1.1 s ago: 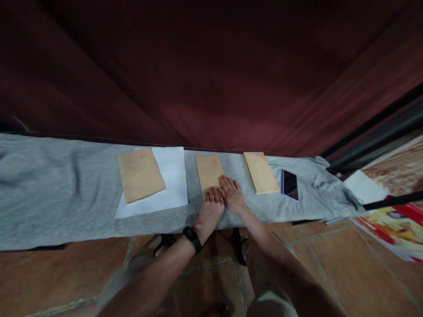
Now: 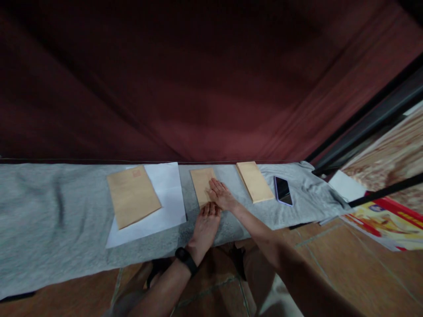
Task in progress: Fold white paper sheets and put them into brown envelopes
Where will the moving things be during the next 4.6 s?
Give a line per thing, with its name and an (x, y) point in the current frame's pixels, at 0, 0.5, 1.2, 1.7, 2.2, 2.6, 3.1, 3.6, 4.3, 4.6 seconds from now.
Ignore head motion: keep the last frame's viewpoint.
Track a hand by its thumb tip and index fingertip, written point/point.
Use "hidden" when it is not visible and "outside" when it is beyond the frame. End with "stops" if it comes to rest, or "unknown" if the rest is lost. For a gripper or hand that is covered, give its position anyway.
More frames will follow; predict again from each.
brown envelope: (206, 188) (208, 189) (213, 180) (214, 185) (210, 194) (210, 193) (209, 196) (209, 196) (210, 193) (211, 193)
left hand: (214, 216)/(219, 210) (209, 211)/(205, 199) (213, 197)/(195, 182) (220, 208)/(213, 200) (210, 215)/(199, 197) (203, 207)/(202, 200) (210, 185)/(207, 175) (217, 188)/(217, 179) (229, 212)/(228, 199) (233, 225)/(233, 209)
right hand: (211, 192)/(209, 182) (216, 216)/(217, 199) (223, 200)/(220, 188) (228, 197)/(221, 199) (229, 200)/(225, 193) (217, 214)/(217, 200) (220, 214)/(217, 201) (224, 211)/(218, 205) (235, 199)/(228, 196) (232, 199)/(224, 196)

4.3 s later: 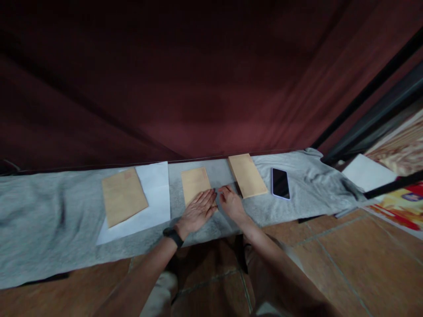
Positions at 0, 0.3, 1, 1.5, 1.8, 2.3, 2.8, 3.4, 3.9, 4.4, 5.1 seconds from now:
left hand: (215, 209)/(217, 196) (219, 223)/(220, 206) (205, 212)/(205, 197) (213, 229)/(215, 211) (216, 231)/(215, 213) (217, 232)/(214, 217) (221, 236)/(217, 216) (220, 234)/(217, 216) (221, 236)/(217, 214) (220, 235)/(213, 218) (201, 224)/(200, 214)
right hand: (222, 196)/(216, 193) (219, 196)/(211, 193) (214, 199)/(205, 194) (215, 199)/(205, 194) (214, 199)/(206, 194) (197, 209)/(192, 203) (195, 200)/(191, 192) (189, 203)/(185, 194) (186, 186)/(184, 177) (195, 206)/(190, 196) (217, 201)/(213, 199)

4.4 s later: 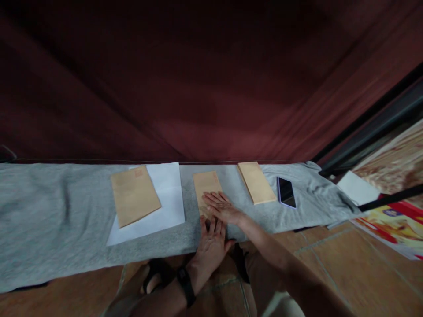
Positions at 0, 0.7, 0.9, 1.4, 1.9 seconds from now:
brown envelope: (209, 194) (211, 195) (211, 192) (216, 183) (255, 171)
left hand: (234, 239)/(225, 221) (214, 227)/(212, 217) (213, 225)/(212, 217) (207, 209)/(207, 199) (210, 212)/(211, 205)
right hand: (208, 208)/(202, 198) (228, 205)/(224, 203) (225, 207)/(224, 207) (232, 194)/(231, 195) (270, 182)/(265, 182)

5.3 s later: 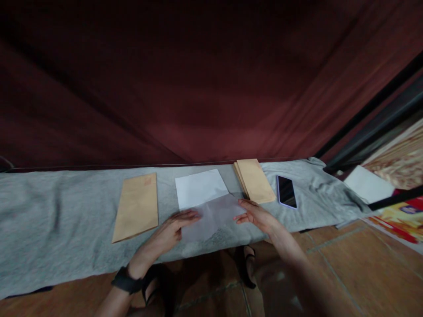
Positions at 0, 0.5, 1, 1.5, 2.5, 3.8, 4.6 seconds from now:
white paper sheet: (206, 203) (204, 202) (203, 208) (203, 198) stops
left hand: (189, 232)/(202, 219) (179, 231)/(191, 217) (186, 241)/(192, 233) (185, 204)/(182, 210) (180, 195)/(178, 199) (182, 193)/(177, 189) (194, 194)/(190, 183)
right hand: (238, 202)/(235, 205) (232, 236)/(219, 216) (226, 233)/(220, 232) (223, 196)/(226, 204) (223, 188)/(226, 189) (202, 199)/(203, 188) (211, 193)/(213, 183)

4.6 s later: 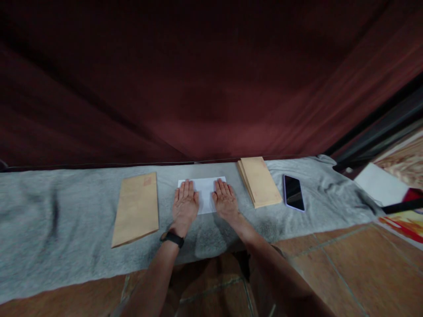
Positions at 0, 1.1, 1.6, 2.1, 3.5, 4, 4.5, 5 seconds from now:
white paper sheet: (204, 196) (203, 196) (201, 197) (202, 196) (203, 196) (204, 193) (211, 179) (204, 204)
left hand: (195, 194)/(191, 183) (191, 197)/(186, 184) (210, 194)/(208, 181) (199, 191)/(193, 180) (188, 197)/(182, 186) (189, 194)/(178, 180) (198, 190)/(196, 183) (189, 206)/(188, 194)
right hand: (214, 194)/(216, 182) (205, 190)/(209, 179) (215, 192)/(218, 180) (218, 192)/(221, 181) (220, 194)/(222, 182) (199, 217)/(201, 194) (227, 183)/(220, 179) (231, 188)/(230, 185)

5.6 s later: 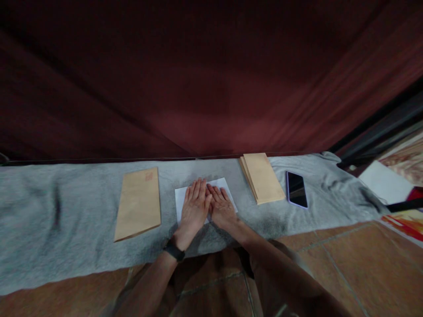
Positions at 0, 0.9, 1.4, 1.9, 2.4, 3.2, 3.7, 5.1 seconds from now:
left hand: (208, 197)/(204, 183) (198, 202)/(190, 189) (206, 207)/(204, 191) (208, 208)/(209, 193) (204, 206)/(200, 191) (209, 209)/(200, 189) (206, 211)/(205, 195) (199, 202)/(193, 190)
right hand: (207, 204)/(204, 190) (225, 195)/(225, 182) (214, 201)/(211, 187) (211, 201)/(208, 189) (215, 200)/(216, 186) (229, 193)/(228, 185) (208, 207)/(204, 194) (226, 198)/(225, 200)

